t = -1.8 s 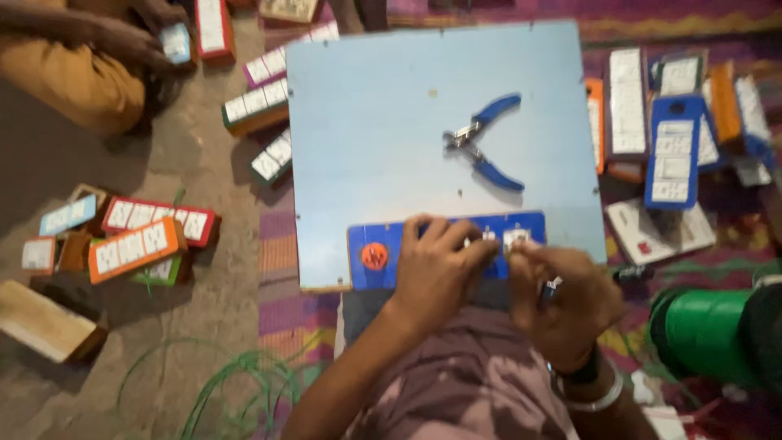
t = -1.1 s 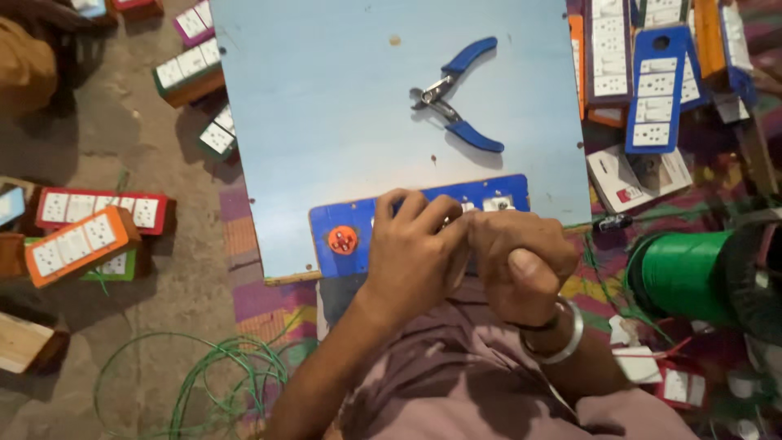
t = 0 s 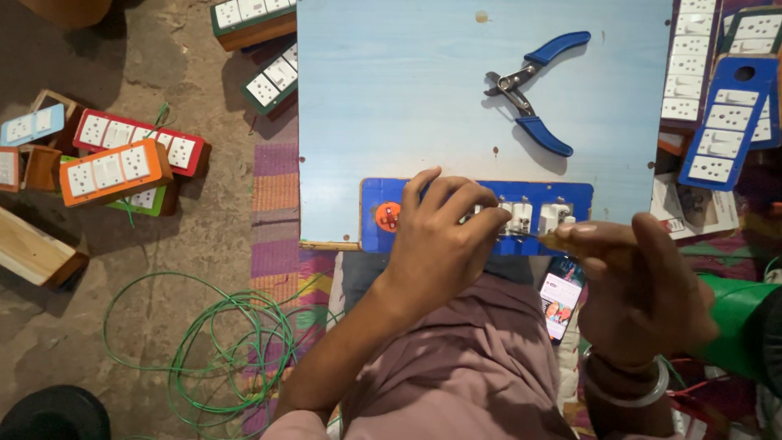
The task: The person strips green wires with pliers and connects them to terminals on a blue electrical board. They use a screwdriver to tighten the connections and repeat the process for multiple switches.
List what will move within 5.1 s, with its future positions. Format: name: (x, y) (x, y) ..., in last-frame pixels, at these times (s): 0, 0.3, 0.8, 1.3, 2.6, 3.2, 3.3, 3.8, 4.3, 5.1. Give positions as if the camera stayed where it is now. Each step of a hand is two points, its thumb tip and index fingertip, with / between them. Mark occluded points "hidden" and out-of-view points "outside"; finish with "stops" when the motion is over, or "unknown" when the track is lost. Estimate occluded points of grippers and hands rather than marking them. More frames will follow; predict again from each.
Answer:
yellow-handled screwdriver: (550, 240) (550, 232) (544, 241) hidden (538, 223) (524, 214) (520, 215) hidden hidden hidden
long coiled green wire: (226, 347) (227, 347) (224, 345) (259, 325) (226, 342) (224, 340) (224, 340) (223, 351) (270, 312) (274, 326)
left hand: (492, 230)/(503, 217) (495, 228)/(502, 218) (494, 229)/(502, 217) (493, 228)/(504, 213) (503, 233)/(502, 213) (502, 231)/(502, 211) (502, 232)/(502, 212) (495, 229)/(497, 211) (485, 224)/(486, 209) (491, 233)/(488, 212)
right hand: (592, 252)/(638, 215) (594, 250)/(622, 218) (548, 249)/(582, 222) (540, 243)/(555, 217) (648, 243)/(613, 264) (632, 234)/(589, 258) (619, 234)/(572, 250) (571, 226)/(547, 228) (556, 224)/(552, 244) (544, 247)/(535, 265)

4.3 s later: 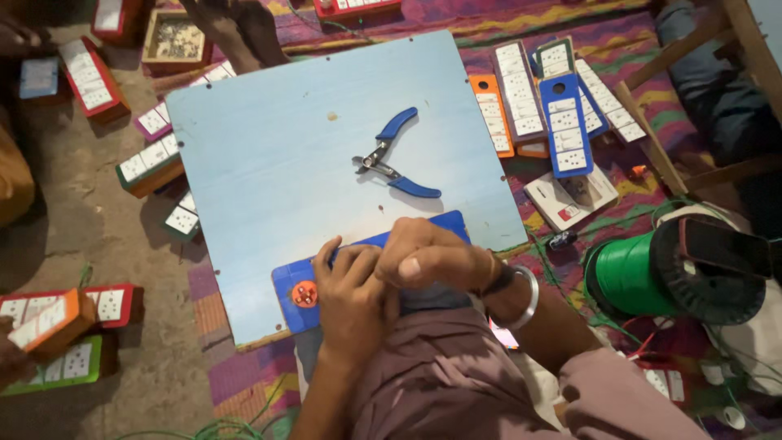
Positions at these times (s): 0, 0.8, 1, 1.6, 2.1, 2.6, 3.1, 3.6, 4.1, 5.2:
yellow-handled screwdriver: hidden hidden hidden (386, 270) (318, 252) stops
blue-handled wire stripper pliers: (390, 159) (390, 159) (390, 159) (390, 159) (390, 159) (376, 160) (437, 214) (349, 333) (392, 360) (421, 293)
long coiled green wire: (220, 430) outside outside outside outside outside outside outside outside outside
short green wire piece: hidden hidden hidden hidden hidden hidden hidden hidden (361, 278) (400, 263)
left hand: (395, 274)/(391, 261) (403, 279)/(394, 263) (400, 279)/(392, 268) (399, 289)/(385, 264) (350, 319)/(332, 299) (323, 330)/(328, 297) (314, 317)/(316, 285) (328, 319)/(315, 284) (327, 312)/(312, 296) (390, 271)/(386, 257)
right hand: (420, 259)/(438, 272) (400, 282)/(420, 295) (431, 272)/(442, 278) (495, 214)/(449, 243) (386, 203)/(371, 168) (418, 194)/(377, 156) (436, 206)/(399, 207) (381, 329)/(350, 311) (427, 380)/(385, 328) (432, 328)/(426, 257)

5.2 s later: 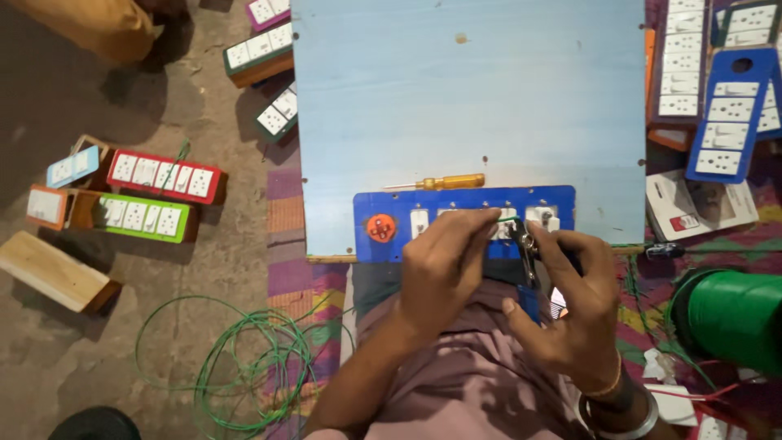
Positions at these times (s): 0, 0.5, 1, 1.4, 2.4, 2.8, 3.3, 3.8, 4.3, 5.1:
blue-handled wire stripper pliers: (529, 259) (514, 255) (514, 254) (517, 253) (523, 253) (524, 253) (532, 265) (545, 249) (497, 99) (514, 129)
long coiled green wire: (244, 361) (231, 364) (231, 363) (225, 367) (225, 366) (226, 364) (221, 367) (211, 370) (201, 375) (180, 382)
short green wire piece: (505, 220) (499, 217) (499, 218) (500, 219) (503, 219) (502, 218) (504, 224) (497, 222) (484, 222) hidden
left hand: (489, 226)/(493, 209) (487, 225)/(491, 211) (487, 229)/(495, 210) (492, 231)/(497, 209) (488, 233)/(501, 207) (487, 235)/(502, 207) (506, 247)/(496, 229) (523, 235)/(491, 226) (489, 225)/(487, 215) (472, 237)/(481, 231)
right hand: (510, 298)/(533, 223) (505, 287)/(519, 220) (508, 285)/(520, 219) (504, 294)/(518, 219) (512, 292)/(525, 218) (516, 285)/(526, 217) (527, 302)/(523, 231) (536, 293)/(546, 212) (496, 139)/(487, 74) (574, 219)/(574, 201)

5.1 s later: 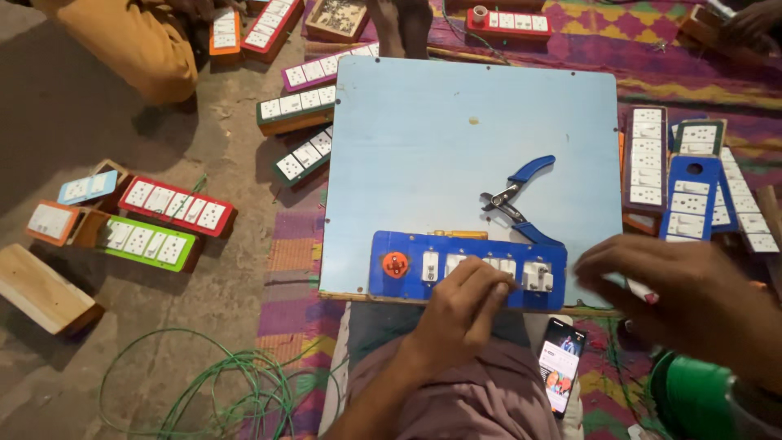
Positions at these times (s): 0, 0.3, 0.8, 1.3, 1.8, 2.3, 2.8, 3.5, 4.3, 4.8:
long coiled green wire: (222, 389) (232, 380) (276, 359) (304, 352) stops
short green wire piece: hidden hidden (475, 285) (470, 266) (471, 266) (472, 266) (467, 263) (466, 266) (495, 268) (502, 270)
left hand: (501, 287)/(511, 282) (493, 290)/(491, 276) (465, 287)/(460, 279) (457, 272)/(454, 258) (463, 266)/(452, 264) (462, 270)/(463, 253) (456, 272)/(459, 255) (452, 271)/(454, 257) (442, 274)/(454, 258) (378, 318)/(365, 294)
right hand: (590, 281)/(590, 266) (544, 280)/(538, 252) (484, 294)/(489, 281) (472, 276)/(480, 266) (473, 273)/(479, 266) (475, 270)/(480, 261) (471, 276)/(477, 262) (470, 278)/(475, 265) (485, 277)/(497, 261) (637, 348)/(637, 347)

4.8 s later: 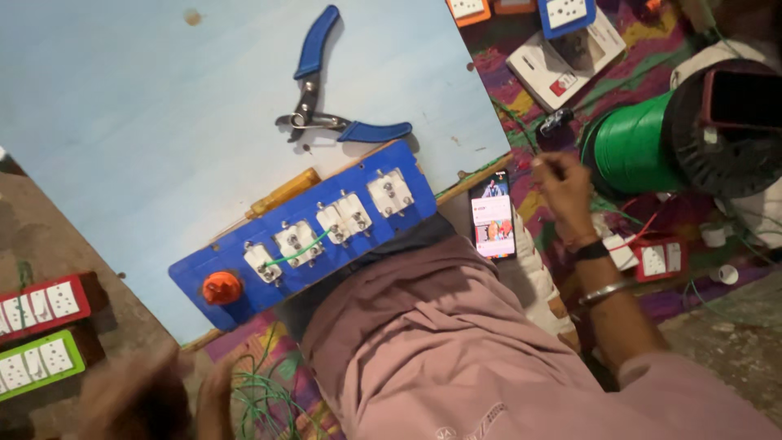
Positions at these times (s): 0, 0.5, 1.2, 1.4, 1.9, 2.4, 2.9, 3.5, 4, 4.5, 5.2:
blue-handled wire stripper pliers: (321, 105) (321, 105) (321, 105) (321, 105) (321, 105) (321, 105) (321, 105) (321, 105) (337, 30) (373, 338) (368, 332)
long coiled green wire: (259, 401) (259, 401) (235, 405) (232, 405) (227, 413) outside outside outside (199, 438) outside (210, 430)
left hand: (227, 357)/(190, 348) (356, 354)/(342, 326) (330, 351)/(322, 328) (334, 353)/(322, 328) (389, 363)/(354, 300) (386, 367)/(347, 291) (390, 376)/(361, 298) (357, 339)/(362, 319) (353, 326)/(354, 312) (377, 328)/(380, 289) (363, 318)/(373, 293)
right hand: (530, 157)/(531, 155) (492, 196)/(497, 192) (494, 213)/(496, 188) (513, 194)/(516, 181) (399, 370)/(381, 352) (396, 366)/(384, 352) (402, 379)/(394, 370) (337, 136)/(289, 61) (360, 83)/outside (428, 324)/(427, 268) (478, 218)/(498, 183)

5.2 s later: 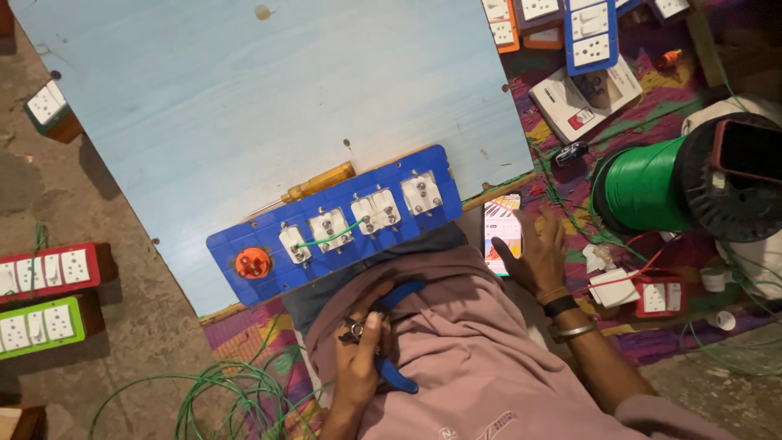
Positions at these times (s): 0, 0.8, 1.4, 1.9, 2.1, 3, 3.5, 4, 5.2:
blue-handled wire stripper pliers: (378, 332) (391, 343) (438, 310) (397, 337) (386, 343) (382, 357) (385, 349) (438, 338) (241, 94)
long coiled green wire: (226, 398) (218, 411) outside outside outside outside outside outside outside
left hand: (376, 317)/(388, 295) (391, 331)/(392, 288) (351, 335)/(342, 313) (338, 343)/(330, 309) (348, 334)/(341, 315) (356, 342)/(347, 326) (344, 346)/(336, 334) (351, 327)/(315, 360) (338, 369)/(332, 354)
right hand: (495, 239)/(519, 209) (424, 410)/(414, 293) (477, 341)/(420, 277) (415, 362)/(378, 303) (410, 367)/(363, 306) (398, 371)/(350, 310) (406, 363)/(360, 307) (405, 376)/(367, 286) (385, 324)/(385, 319)

